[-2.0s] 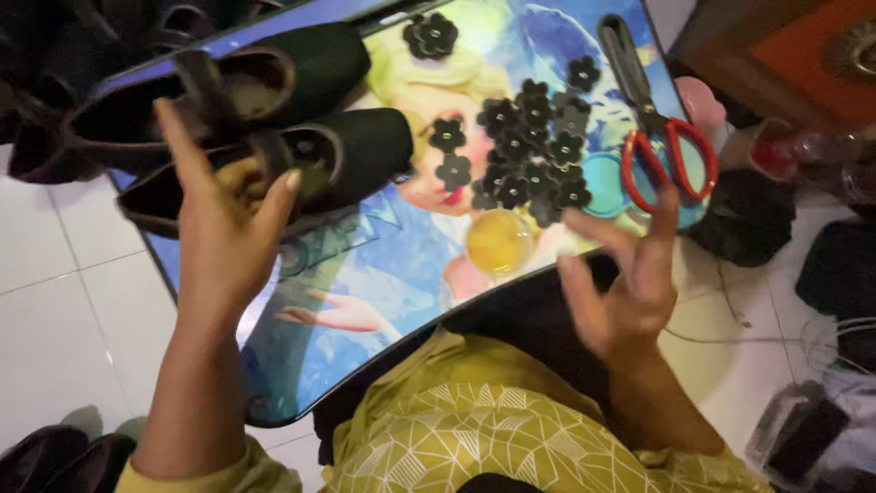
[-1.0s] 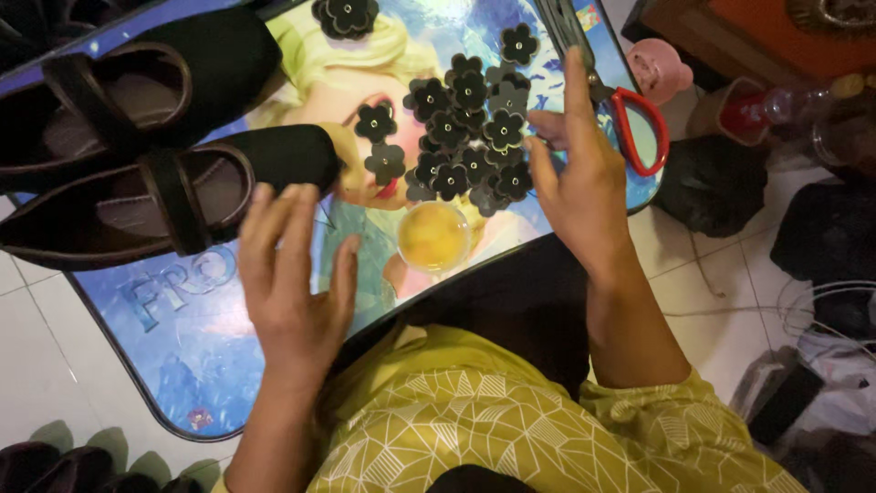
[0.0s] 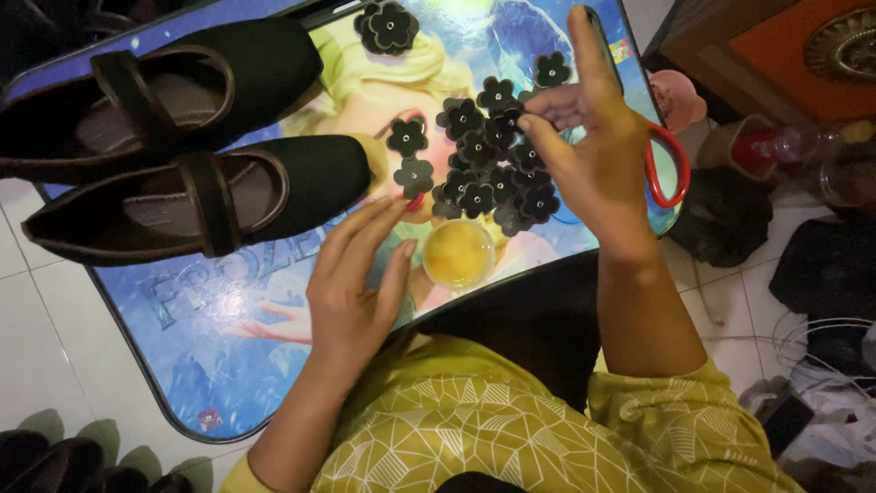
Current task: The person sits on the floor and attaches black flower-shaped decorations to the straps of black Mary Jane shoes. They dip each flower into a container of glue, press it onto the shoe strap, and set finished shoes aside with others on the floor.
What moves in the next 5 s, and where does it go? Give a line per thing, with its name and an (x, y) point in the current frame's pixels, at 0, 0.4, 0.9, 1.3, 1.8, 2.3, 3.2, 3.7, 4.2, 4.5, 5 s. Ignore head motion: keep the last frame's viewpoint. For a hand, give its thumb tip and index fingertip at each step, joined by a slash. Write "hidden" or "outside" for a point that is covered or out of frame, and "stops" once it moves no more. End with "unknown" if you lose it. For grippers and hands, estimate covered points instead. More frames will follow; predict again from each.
black flower decoration with stud: hidden hidden (474, 159) (426, 278) (370, 288) (374, 287) (430, 290) (440, 303) (422, 301) (380, 280) (396, 288)
left hand: (409, 247)/(399, 206) (422, 249)/(418, 214) (399, 262)/(391, 227) (425, 287)/(418, 255) (365, 295)/(364, 275) (369, 293)/(369, 271) (412, 306)/(404, 245) (414, 313)/(365, 232) (395, 312)/(338, 229) (361, 296)/(297, 228) (377, 301)/(321, 229)
right hand: (523, 121)/(580, 23) (492, 154)/(515, 65) (477, 166)/(508, 72) (460, 283)/(505, 186) (449, 325)/(461, 285) (431, 321)/(444, 276) (466, 327)/(455, 306) (468, 309)/(440, 296) (479, 293)/(450, 280) (459, 314)/(468, 292) (436, 326)/(475, 306)

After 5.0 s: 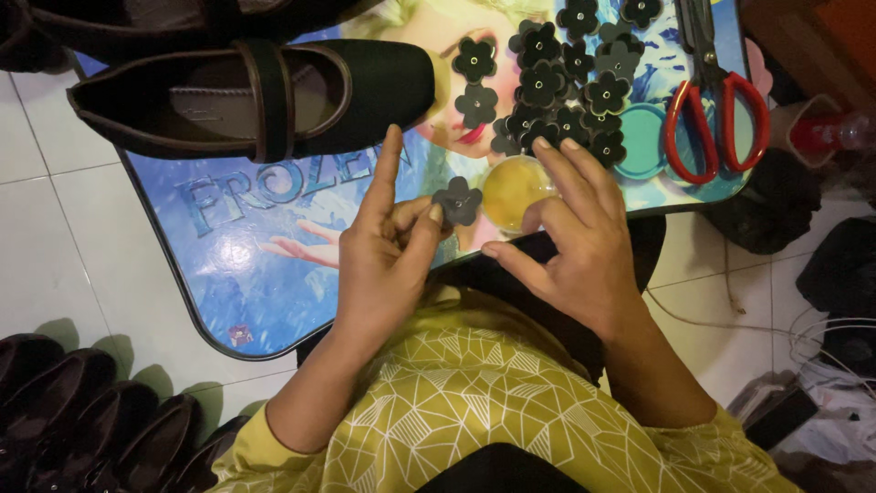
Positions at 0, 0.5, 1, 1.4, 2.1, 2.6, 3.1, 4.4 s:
black Mary Jane shoe with brown trim: (257, 100) (257, 100) (257, 100) (257, 100) (248, 105) (226, 179) (192, 171) (194, 170)
black flower decoration with stud: (457, 203) (480, 217) (476, 213) (448, 211) (378, 196) (269, 248) (237, 236) (219, 236)
left hand: (436, 214)/(386, 130) (456, 229)/(406, 134) (450, 226)/(395, 134) (421, 221)/(365, 132) (270, 176)/(214, 129) (233, 258)/(217, 245) (235, 293)/(190, 248) (199, 253)/(190, 261)
right hand: (491, 249)/(537, 231) (522, 235)/(495, 206) (508, 240)/(479, 214) (510, 229)/(480, 217) (403, 203)/(412, 143) (286, 239)/(272, 151) (256, 224)/(239, 150) (249, 227)/(225, 148)

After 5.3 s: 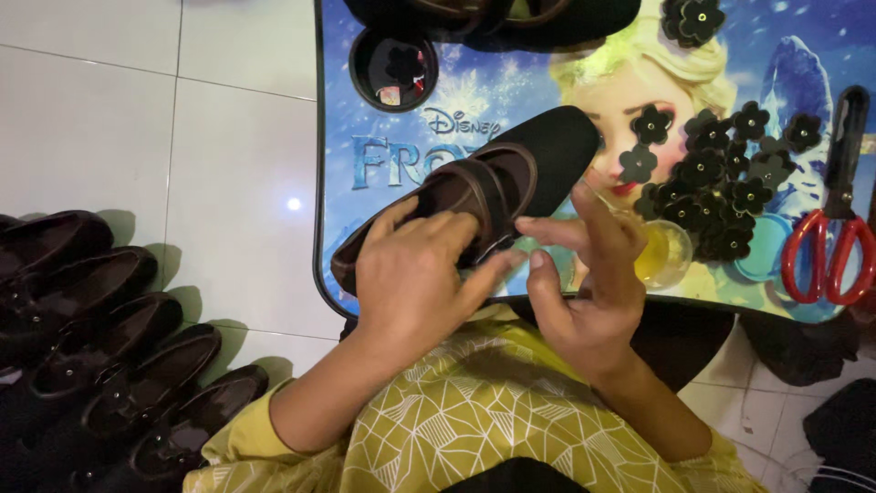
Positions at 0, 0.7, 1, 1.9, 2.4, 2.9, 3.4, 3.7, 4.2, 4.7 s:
black Mary Jane shoe with brown trim: (472, 199) (473, 231) (506, 231) (465, 159) (467, 174) stops
black flower decoration with stud: (498, 246) (497, 278) (513, 282) (459, 104) (462, 119) stops
black flower decoration with stud: (652, 125) (652, 125) (652, 125) (654, 145) (623, 276) (574, 254) (560, 248) (565, 247) (616, 277) (619, 286)
left hand: (506, 254)/(468, 248) (517, 282)/(498, 286) (551, 302)/(502, 258) (455, 152)/(475, 142) (643, 306)/(639, 244) (597, 263)/(605, 252) (591, 265)/(588, 235) (592, 261)/(592, 227) (634, 285)/(638, 230) (637, 294)/(629, 215)
right hand: (543, 251)/(588, 186) (690, 328)/(795, 315) (817, 279)/outside (691, 152)/(738, 60) (710, 283)/(794, 205) (636, 313)/(675, 277) (638, 310)/(678, 280) (652, 323)/(694, 305) (698, 334)/(700, 309) (685, 316)/(681, 291)

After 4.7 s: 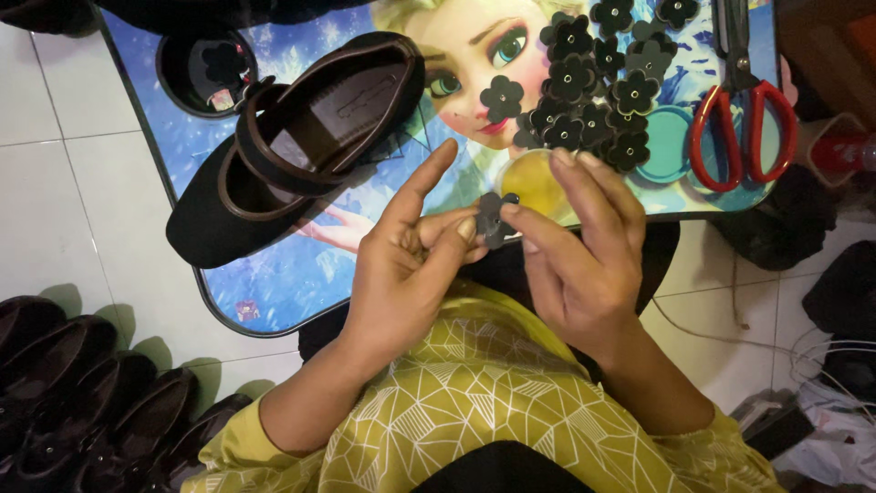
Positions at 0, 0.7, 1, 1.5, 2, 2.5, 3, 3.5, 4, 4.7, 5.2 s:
black Mary Jane shoe with brown trim: (296, 148) (296, 148) (296, 148) (296, 148) (296, 148) (296, 148) (296, 148) (291, 137) (309, 201) stops
black flower decoration with stud: (495, 219) (483, 216) (476, 221) (463, 220) (480, 229) (477, 225) (459, 254) (383, 202) (337, 226) (340, 218) (338, 219)
left hand: (467, 226)/(446, 145) (447, 220)/(429, 146) (436, 222)/(419, 149) (427, 222)/(409, 151) (444, 231)/(426, 156) (440, 231)/(422, 155) (413, 256)/(410, 178) (322, 212)/(266, 188) (282, 255)/(267, 231) (294, 246)/(268, 228) (292, 234)/(272, 227)
right hand: (532, 234)/(509, 210) (515, 245)/(490, 223) (539, 217)/(521, 195) (504, 248)/(537, 220) (510, 267)/(494, 229) (507, 263)/(477, 233) (479, 244)/(479, 231) (400, 209)/(390, 116) (332, 225)/(269, 113) (332, 216)/(280, 117) (328, 218)/(281, 121)

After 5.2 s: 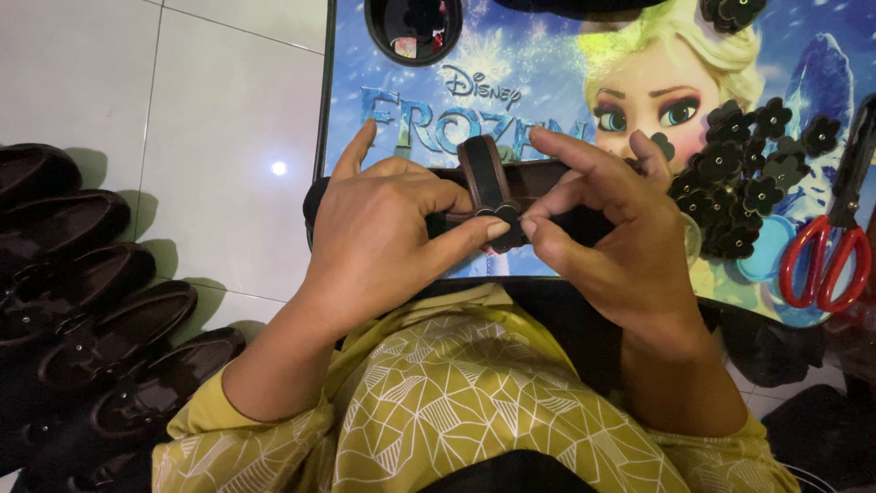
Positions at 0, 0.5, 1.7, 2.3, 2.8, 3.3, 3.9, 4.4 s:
black Mary Jane shoe with brown trim: (479, 200) (477, 203) (479, 202) (480, 199) (460, 198) (465, 196) (458, 134) (480, 155)
black flower decoration with stud: hidden hidden (485, 149) (488, 148) (470, 148) (473, 147) (459, 79) (477, 94)
black flower decoration with stud: (501, 227) (499, 231) (491, 255) (489, 253) (469, 249) (484, 248) (474, 179) (482, 189)
small stack of black flower decorations: (732, 11) (732, 11) (732, 11) (732, 11) (732, 11) (690, 76) (653, 119) (653, 119)
black flower decoration with stud: hidden hidden hidden hidden hidden hidden (797, 117) (802, 186)
left hand: (496, 234)/(463, 217) (493, 240)/(461, 229) (494, 259)/(464, 245) (490, 253)/(461, 243) (462, 245)/(453, 235) (463, 250)/(473, 226) (458, 196)/(454, 178) (548, 248)/(521, 209)
right hand: (529, 232)/(540, 137) (525, 239)/(543, 136) (511, 257)/(519, 181) (508, 262)/(524, 183) (663, 213)/(766, 130) (728, 30)/outside (764, 128)/(860, 41) (774, 199)/outside

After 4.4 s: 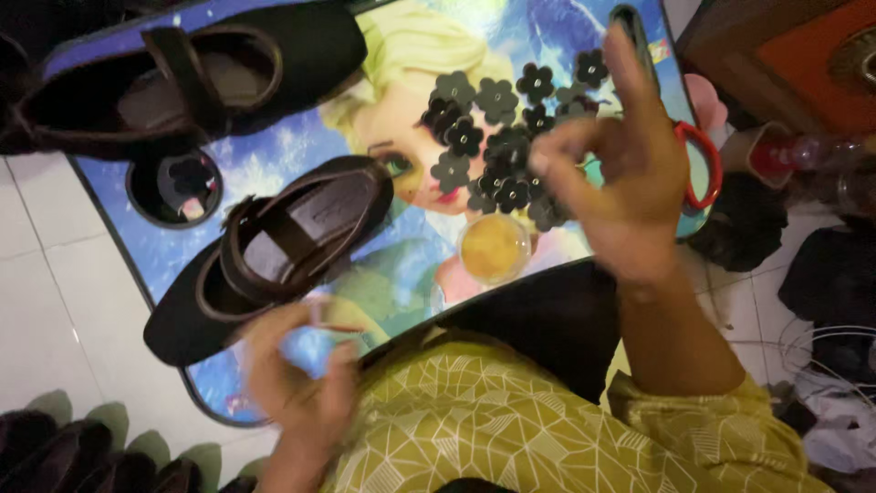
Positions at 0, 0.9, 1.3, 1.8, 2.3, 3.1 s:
black flower decoration with stud: (306, 286) (323, 297) stops
black flower decoration with stud: (539, 148) (415, 291) (425, 290) (459, 296) (467, 312) (469, 325)
left hand: (346, 330)/(309, 307) (417, 306)/(408, 276) (417, 304)/(413, 275) (442, 317)/(437, 272) (444, 332)/(437, 278) (443, 345)/(435, 289)
right hand: (532, 167)/(608, 59) (481, 306)/(497, 260) (496, 318)/(527, 293) (519, 349)/(510, 323) (504, 334)/(480, 323) (508, 345)/(482, 331)

